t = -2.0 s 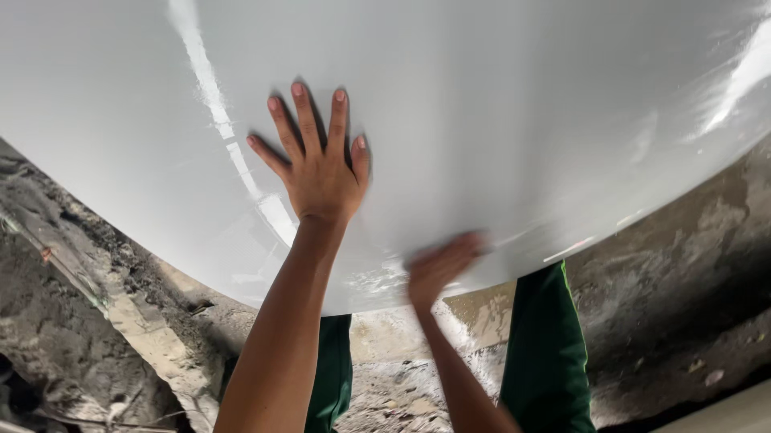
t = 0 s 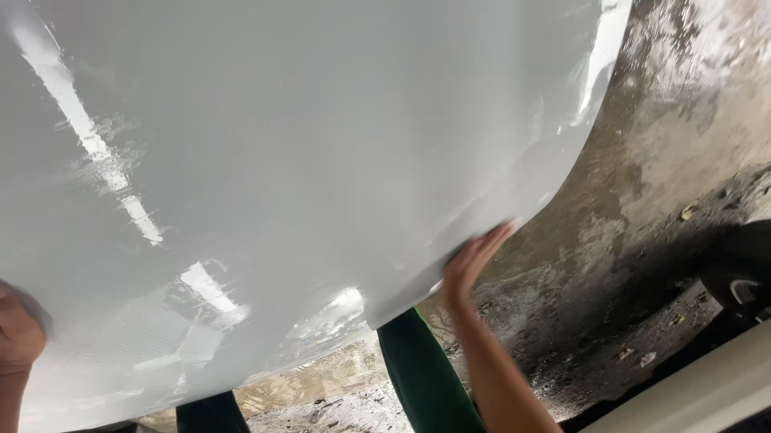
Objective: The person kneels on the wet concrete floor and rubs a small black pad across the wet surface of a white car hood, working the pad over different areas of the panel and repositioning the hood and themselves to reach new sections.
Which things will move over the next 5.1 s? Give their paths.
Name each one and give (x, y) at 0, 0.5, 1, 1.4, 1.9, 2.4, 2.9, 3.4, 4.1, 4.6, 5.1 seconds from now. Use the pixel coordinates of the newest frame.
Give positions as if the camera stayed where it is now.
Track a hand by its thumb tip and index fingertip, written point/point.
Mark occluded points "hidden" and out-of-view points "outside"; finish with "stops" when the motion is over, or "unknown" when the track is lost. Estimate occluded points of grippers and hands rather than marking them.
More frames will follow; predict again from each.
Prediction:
small black sanding pad: (472, 247) (401, 124) (190, 175) (24, 214) outside (9, 191) outside outside (389, 6) outside outside
right hand: (492, 225)/(523, 209) (395, 152)/(407, 96) (352, 71)/(376, 14) (49, 271)/(27, 213) outside (21, 218)/outside outside outside (356, 57)/outside outside unknown

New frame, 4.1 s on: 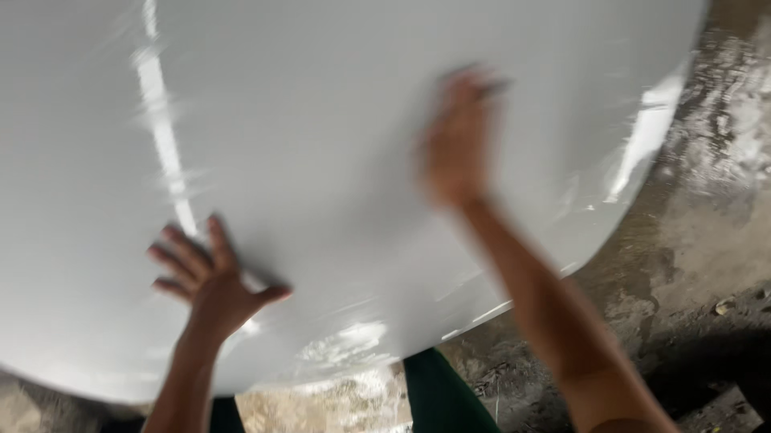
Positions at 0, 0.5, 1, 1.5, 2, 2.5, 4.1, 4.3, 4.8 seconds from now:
small black sanding pad: (472, 103) (571, 50) (377, 77) (113, 113) outside (118, 121) hidden (585, 43) (626, 71)
left hand: (288, 294)/(203, 223) (272, 302)/(185, 230) (286, 300)/(201, 230) (245, 345)/(208, 287) (94, 350)/(102, 339) (111, 347)/(135, 332) (268, 313)/(195, 246) (278, 312)/(205, 242) (286, 313)/(208, 237)
right hand: (438, 135)/(470, 91) (531, 81)/(563, 36) unknown

